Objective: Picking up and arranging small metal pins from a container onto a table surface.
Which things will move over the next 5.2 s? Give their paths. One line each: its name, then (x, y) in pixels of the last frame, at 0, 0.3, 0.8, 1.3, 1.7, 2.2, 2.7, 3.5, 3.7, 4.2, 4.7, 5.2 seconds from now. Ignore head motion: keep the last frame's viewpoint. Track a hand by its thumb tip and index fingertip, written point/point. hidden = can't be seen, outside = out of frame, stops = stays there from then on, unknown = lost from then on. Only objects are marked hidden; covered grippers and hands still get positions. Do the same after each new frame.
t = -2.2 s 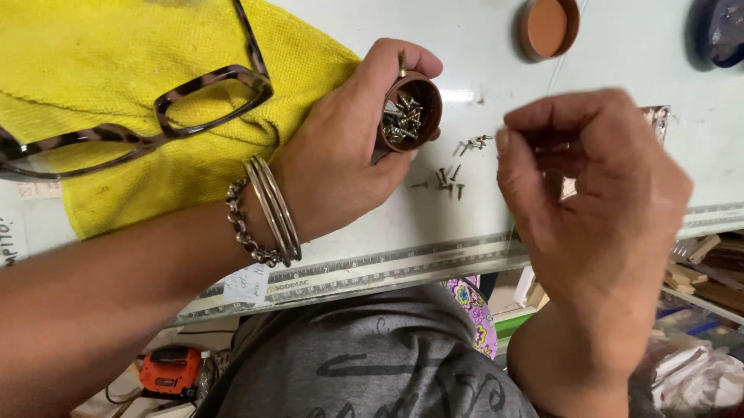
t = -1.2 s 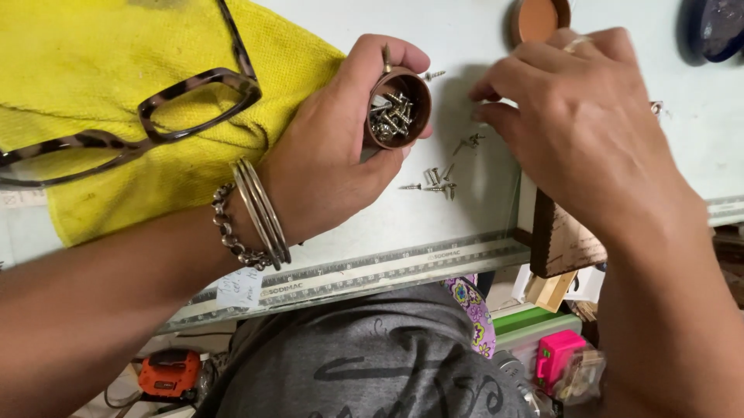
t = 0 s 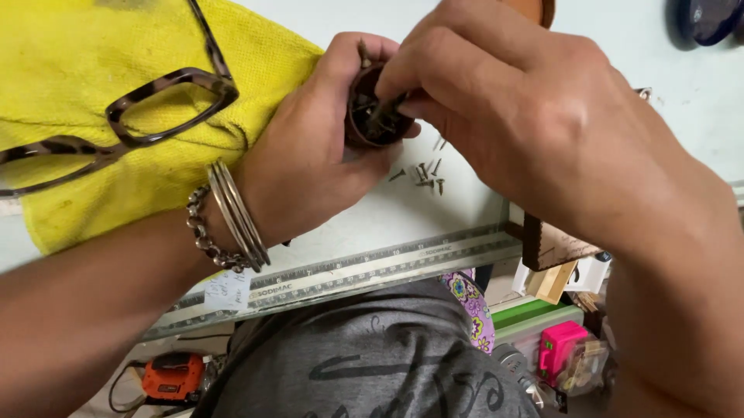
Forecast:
left hand: (394, 150)/(396, 66) (390, 146)/(397, 63) (391, 142)/(398, 68) (392, 142)/(396, 68) (395, 144)/(395, 68) (401, 144)/(394, 67) (394, 145)/(394, 67) (393, 143)/(396, 70) (407, 141)/(396, 66) (395, 142)/(399, 67) stops
right hand: (408, 93)/(394, 87) (490, 112)/(471, 110) (473, 98)/(491, 115) (489, 110)/(486, 117) (479, 127)/(472, 130) (475, 118)/(497, 123) (475, 175)/(484, 157) (405, 213)/(444, 150) (397, 215)/(426, 152) (453, 200)/(463, 166) (453, 200)/(472, 180) (475, 148)/(481, 128)

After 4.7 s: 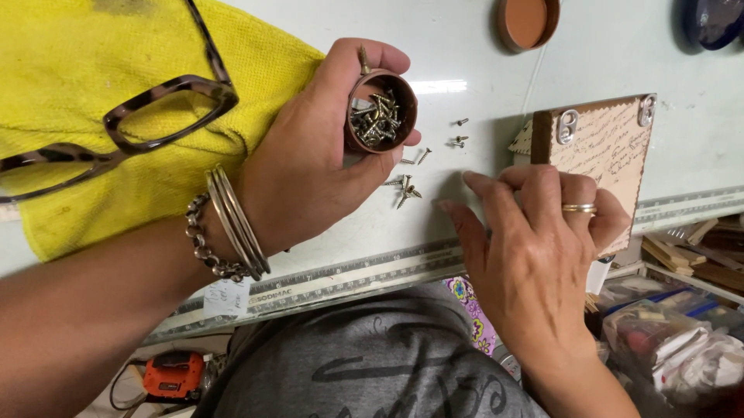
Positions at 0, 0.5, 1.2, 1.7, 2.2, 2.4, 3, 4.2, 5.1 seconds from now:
right hand: (455, 205)/(475, 185) (478, 154)/(484, 133) (474, 117)/(481, 131) (479, 135)/(490, 143) (400, 230)/(434, 142) (409, 220)/(445, 138) (437, 228)/(471, 191) (483, 182)/(490, 173) (436, 174)/(447, 162)

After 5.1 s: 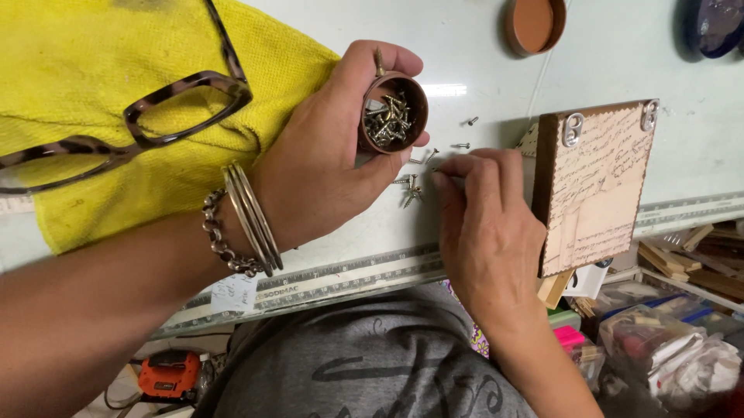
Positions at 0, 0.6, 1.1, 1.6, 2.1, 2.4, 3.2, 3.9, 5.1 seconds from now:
brassy metal screw: hidden hidden hidden (454, 166) (466, 166) (466, 166) (446, 206) hidden hidden
left hand: (417, 144)/(414, 74) (421, 135)/(410, 68) (406, 152)/(418, 81) (401, 159)/(414, 76) (402, 150)/(415, 75) (402, 157)/(416, 81) (400, 158)/(418, 83) (401, 164)/(418, 83) (394, 147)/(399, 65)
right hand: (442, 175)/(453, 163) (428, 187)/(412, 162) (453, 163)/(451, 152) (472, 152)/(468, 137) (418, 220)/(425, 196) (458, 204)/(467, 193) (457, 208)/(452, 191) (471, 191)/(489, 177) (416, 166)/(420, 156)

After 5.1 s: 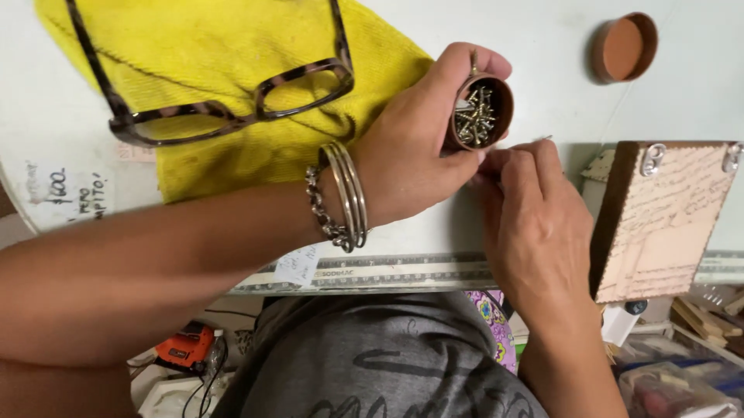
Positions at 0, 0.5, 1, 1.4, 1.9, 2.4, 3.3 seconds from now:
round brown container of screws: (480, 114) (482, 115) (480, 114) (480, 115) (483, 118) (475, 134) (500, 107)
round brown lid: (624, 48) (624, 48) (624, 48) (624, 48) (624, 48) (624, 48) (643, 49)
left hand: (478, 151)/(502, 74) (465, 156)/(506, 76) (473, 162)/(499, 77) (478, 155)/(505, 79) (486, 157)/(515, 80) (460, 159)/(515, 99) (519, 160)/(530, 64)
right hand: (490, 173)/(495, 164) (490, 164)/(511, 166) (477, 173)/(494, 174) (378, 241)/(378, 236) (509, 148)/(528, 139) (520, 84)/(524, 75) (627, 93)/(674, 21)

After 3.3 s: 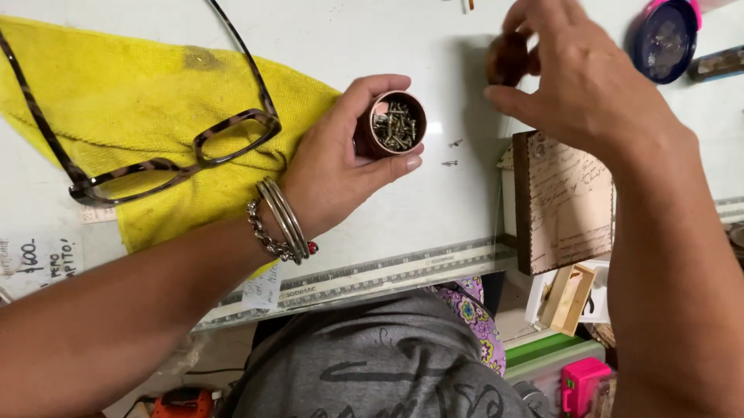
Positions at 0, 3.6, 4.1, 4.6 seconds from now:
round brown container of screws: (394, 123) hidden (376, 75) outside
round brown lid: (508, 60) hidden hidden outside
left hand: (420, 161)/(407, 87) (376, 100)/(399, 72) (346, 91)/(377, 63) (334, 106)/(341, 48)

